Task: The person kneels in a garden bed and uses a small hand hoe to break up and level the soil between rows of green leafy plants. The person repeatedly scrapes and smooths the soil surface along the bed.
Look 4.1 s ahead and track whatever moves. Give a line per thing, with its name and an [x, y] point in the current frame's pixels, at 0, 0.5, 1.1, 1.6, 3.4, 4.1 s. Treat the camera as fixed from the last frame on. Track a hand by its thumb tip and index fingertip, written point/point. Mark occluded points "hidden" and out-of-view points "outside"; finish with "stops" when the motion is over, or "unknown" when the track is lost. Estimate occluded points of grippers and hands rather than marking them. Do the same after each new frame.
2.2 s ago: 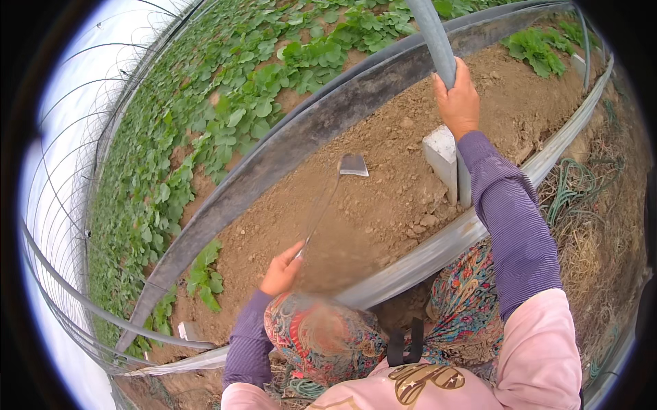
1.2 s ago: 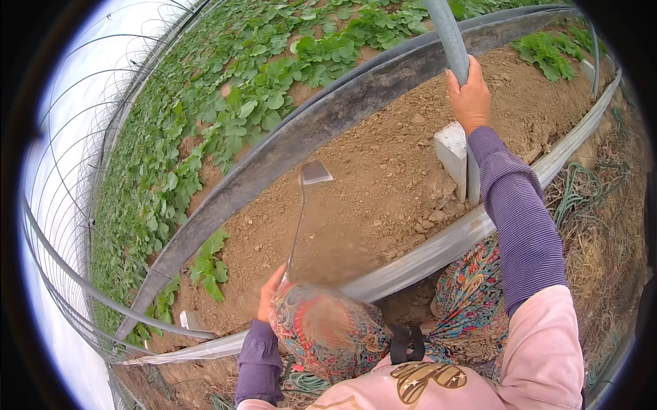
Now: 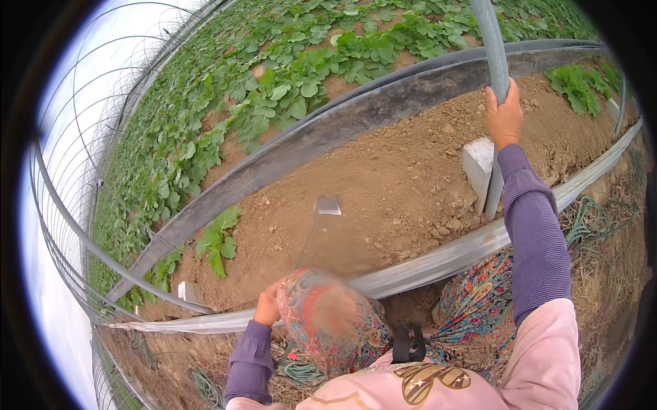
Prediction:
small metal hand hoe: [307, 242] [257, 261] [253, 256] [261, 246] [278, 208] [282, 195]
left hand: [290, 295]/[286, 278] [263, 298]/[260, 289] [254, 310]/[253, 298] [257, 284]/[255, 274] [278, 225]/[276, 218] [282, 211]/[278, 206]

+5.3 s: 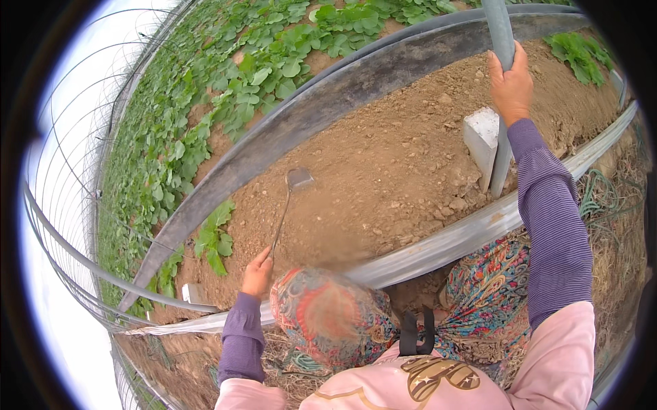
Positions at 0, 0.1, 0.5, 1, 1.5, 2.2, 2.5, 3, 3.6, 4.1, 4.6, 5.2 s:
small metal hand hoe: [282, 216] [266, 216] [314, 198] [288, 188] [260, 195] [252, 216] [255, 203] [279, 177] [303, 171] [340, 155] [345, 144] [388, 142]
left hand: [268, 259]/[268, 248] [259, 258]/[258, 247] [292, 247]/[294, 236] [279, 217]/[276, 208] [261, 214]/[259, 204] [248, 250]/[248, 239] [256, 226]/[254, 217] [284, 191]/[280, 184] [294, 205]/[294, 192] [319, 190]/[319, 181] [338, 167]/[336, 159] [408, 249]/[410, 208]
right hand: [487, 50]/[509, 40] [486, 51]/[507, 41] [487, 51]/[508, 40] [485, 51]/[508, 40] [489, 50]/[512, 42] [487, 50]/[508, 41] [487, 49]/[511, 41] [482, 50]/[506, 41] [482, 49]/[505, 39] [480, 51]/[504, 40] [485, 55]/[505, 42] [386, 160]/[389, 151]

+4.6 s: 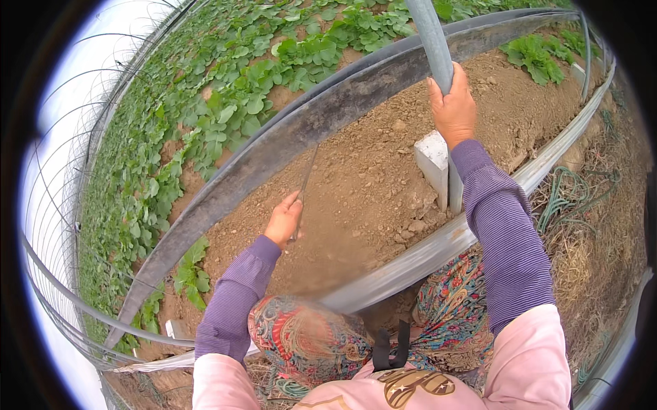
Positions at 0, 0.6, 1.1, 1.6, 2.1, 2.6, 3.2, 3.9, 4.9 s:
small metal hand hoe: [306, 178] [345, 174] [384, 165] [397, 148] [373, 165] [400, 171] [416, 192] [409, 165] [377, 215]
left hand: [301, 201]/[299, 193] [365, 274]/[363, 236] [389, 366]/[398, 342] [372, 382]/[382, 355] [378, 378]/[387, 350] [381, 372]/[389, 346] [380, 369]/[388, 343] [378, 368]/[385, 341] [382, 371]/[391, 346]
right hand: [431, 80]/[452, 64] [343, 192]/[347, 182] [404, 185]/[405, 169] [414, 177]/[413, 160] [400, 187]/[400, 174] [426, 200]/[424, 185] [438, 229]/[437, 211] [416, 205]/[418, 187] [401, 263]/[400, 239]

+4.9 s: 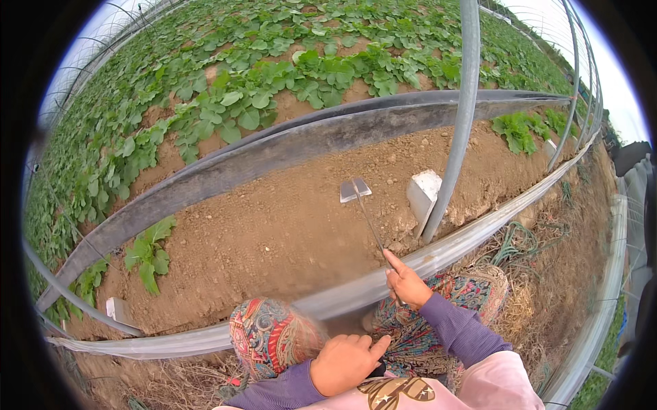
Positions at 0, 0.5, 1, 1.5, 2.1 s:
small metal hand hoe: [371, 225] [370, 193] [368, 194] [305, 210] [327, 190]
right hand: [388, 270]/[386, 251] [389, 233]/[388, 211] [370, 224]/[377, 208] [318, 249]/[319, 228] [332, 208]/[334, 195]

